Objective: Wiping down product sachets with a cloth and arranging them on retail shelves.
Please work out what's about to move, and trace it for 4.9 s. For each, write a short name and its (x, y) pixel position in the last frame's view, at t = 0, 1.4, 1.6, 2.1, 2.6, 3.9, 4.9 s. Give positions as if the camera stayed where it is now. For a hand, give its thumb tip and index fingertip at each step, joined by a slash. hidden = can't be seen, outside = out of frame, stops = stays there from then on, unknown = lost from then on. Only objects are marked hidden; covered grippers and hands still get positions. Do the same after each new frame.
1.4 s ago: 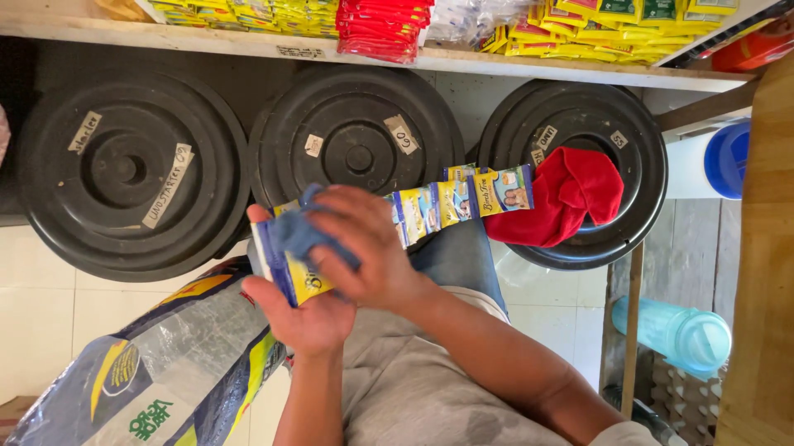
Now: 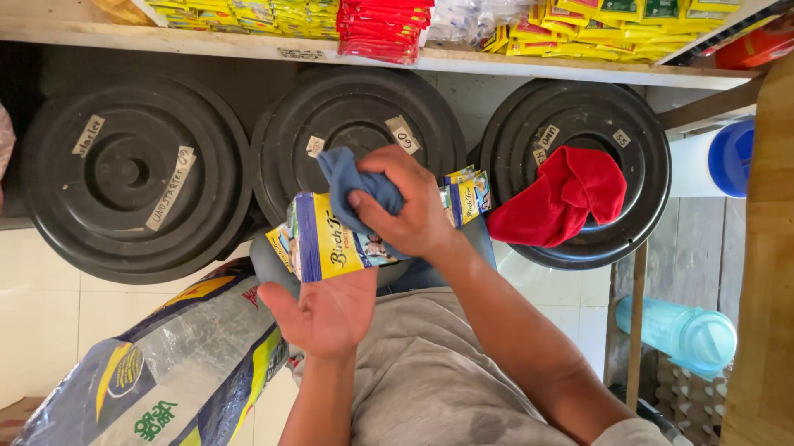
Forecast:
blue cloth: (360, 195) (411, 226) (427, 216) (414, 204) (383, 191) (383, 204) (365, 252)
strip of yellow Birch Tree sachets: (341, 235) (330, 247) (348, 239) (349, 230) (349, 232) (357, 253) (358, 236)
left hand: (256, 292)/(314, 204) (336, 251)/(286, 207) (323, 258)/(306, 214) (326, 250)/(345, 196) (297, 256)/(318, 201) (289, 310)/(344, 213) (257, 288)/(307, 204)
right hand: (355, 195)/(359, 169) (401, 238)/(379, 188) (407, 221)/(398, 196) (397, 204)/(401, 172) (373, 197)/(366, 173) (371, 206)/(361, 180) (321, 280)/(309, 238)

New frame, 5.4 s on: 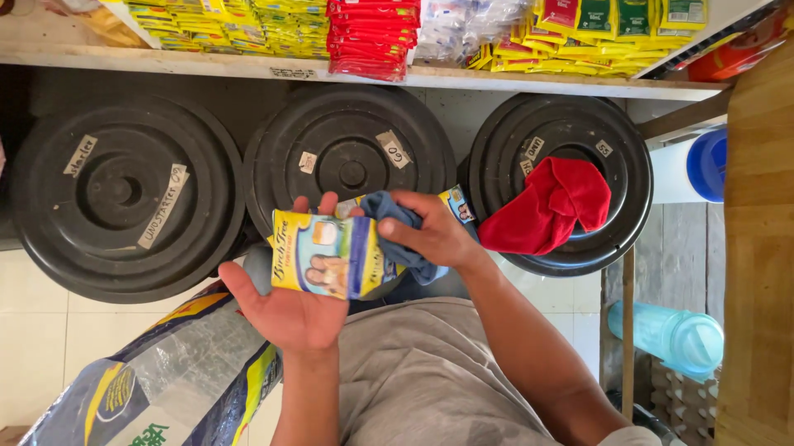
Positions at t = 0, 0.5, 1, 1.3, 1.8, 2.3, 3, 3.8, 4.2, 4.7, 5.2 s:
blue cloth: (399, 233) (382, 221) (352, 214) (335, 236) (394, 238) (376, 235) (401, 233) (413, 244) (404, 204) (389, 227) (412, 217)
strip of yellow Birch Tree sachets: (335, 253) (330, 248) (331, 247) (319, 250) (325, 245) (329, 246) (305, 250) (342, 250) (354, 248) (339, 253) (341, 238)
left hand: (217, 267)/(301, 199) (297, 273)/(315, 212) (293, 269)/(307, 211) (285, 273)/(300, 216) (244, 249)/(307, 201) (298, 265)/(322, 206) (278, 290)/(316, 215) (241, 267)/(315, 194) (368, 293)/(364, 232) (414, 306)/(398, 268) (333, 259)/(315, 206)
right hand: (389, 219)/(374, 208) (366, 240)/(370, 200) (354, 228)/(352, 183) (334, 257)/(326, 206) (389, 226)/(376, 215) (370, 231)/(364, 205) (344, 241)/(334, 201) (401, 208)/(392, 224) (413, 184)/(402, 190) (436, 189)/(411, 186) (417, 190)/(417, 183)

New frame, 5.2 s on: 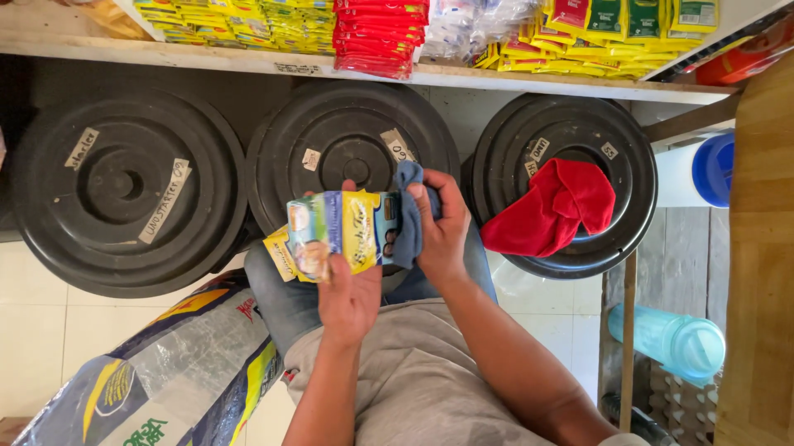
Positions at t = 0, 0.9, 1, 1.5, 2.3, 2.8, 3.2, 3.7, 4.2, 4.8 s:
blue cloth: (409, 213) (390, 193) (413, 205) (409, 231) (417, 200) (441, 181) (556, 172) (577, 185) stops
strip of yellow Birch Tree sachets: (337, 234) (336, 247) (331, 252) (340, 235) (345, 229) (370, 229) (362, 225) (378, 233) (424, 220) (397, 211)
left hand: (330, 255)/(310, 200) (307, 279)/(327, 216) (263, 282)/(295, 207) (288, 265)/(338, 196) (372, 245)/(363, 182) (394, 241)/(392, 183) (447, 239)/(437, 192) (393, 281)/(369, 258) (309, 251)/(276, 205) (333, 252)/(319, 241)
right hand: (415, 185)/(415, 178) (386, 177)/(396, 168) (407, 178)/(410, 173) (389, 222)/(388, 207) (421, 187)/(421, 156) (463, 159)/(465, 147) (549, 153)/(578, 123) (477, 244)/(478, 234) (594, 180)/(612, 162) (388, 235)/(395, 170)

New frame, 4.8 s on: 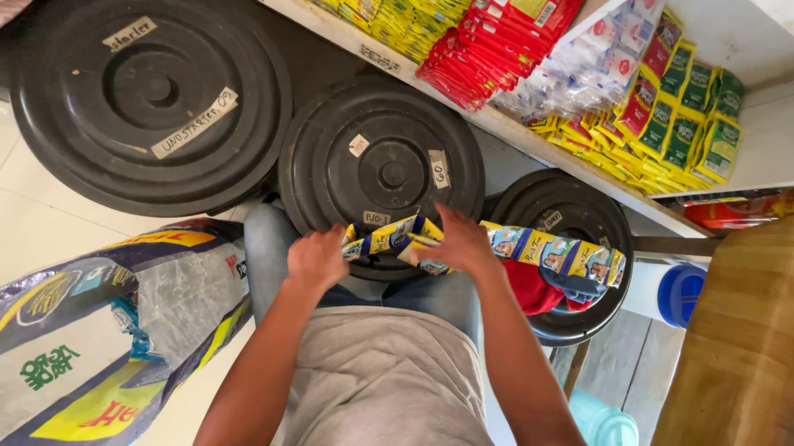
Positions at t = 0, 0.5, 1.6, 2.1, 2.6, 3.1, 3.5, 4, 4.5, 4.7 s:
strip of yellow Birch Tree sachets: (428, 239) (427, 257) (441, 281) (413, 250) (393, 289) (397, 310) (396, 300) (417, 290) (390, 271) (395, 274)
left hand: (350, 254)/(341, 238) (347, 237)/(349, 229) (377, 293)/(397, 238) (338, 296)/(349, 230) (371, 299)/(400, 247) (387, 325)/(403, 281) (403, 343)/(384, 276) (398, 338)/(384, 273) (365, 305)/(346, 269) (363, 294)/(340, 270)
right hand: (412, 259)/(438, 201) (444, 278)/(435, 247) (453, 293)/(446, 262) (486, 244)/(479, 230) (425, 294)/(410, 279) (421, 323)/(389, 279) (405, 319)/(387, 253) (464, 260)/(430, 215) (495, 256)/(482, 231) (518, 307)/(493, 283)

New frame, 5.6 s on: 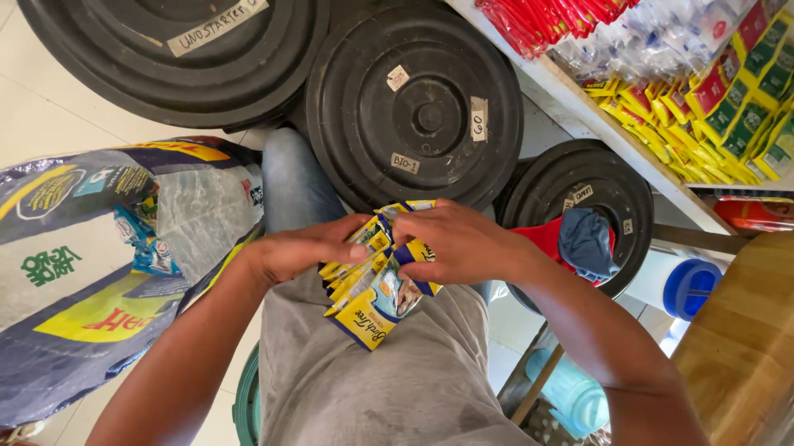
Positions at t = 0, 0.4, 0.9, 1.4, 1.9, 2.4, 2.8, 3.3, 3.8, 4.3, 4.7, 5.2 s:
strip of yellow Birch Tree sachets: (378, 275) (388, 273) (384, 288) (385, 290) (403, 286) (399, 292) (367, 293) (385, 301) (395, 306) (379, 309) (383, 316) (389, 278)
left hand: (364, 269)/(387, 230) (376, 315)/(389, 224) (371, 321)/(389, 228) (369, 323)/(391, 236) (364, 320)/(380, 231) (372, 304)/(381, 218) (348, 304)/(390, 233) (361, 338)/(388, 231) (362, 338)/(384, 230) (368, 324)/(385, 227) (361, 332)/(399, 239) unknown
right hand: (407, 278)/(406, 247) (424, 268)/(402, 227) (423, 242)/(383, 222) (418, 250)/(385, 230) (508, 259)/(501, 240) (467, 350)/(433, 327) (385, 336)/(364, 302) (446, 271)/(410, 206) (476, 291)/(465, 261) (432, 398)/(436, 328) (407, 354)/(403, 233) (405, 338)/(407, 230)

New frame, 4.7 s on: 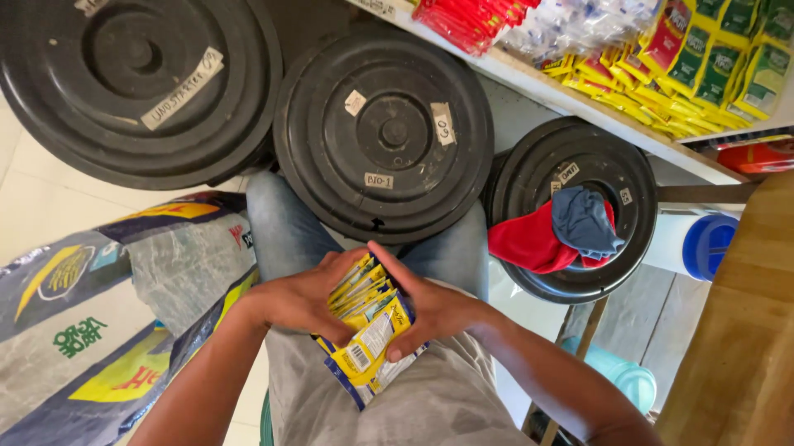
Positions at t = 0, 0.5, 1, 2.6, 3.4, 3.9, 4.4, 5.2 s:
strip of yellow Birch Tree sachets: (370, 327) (368, 290) (361, 315) hidden hidden hidden outside hidden

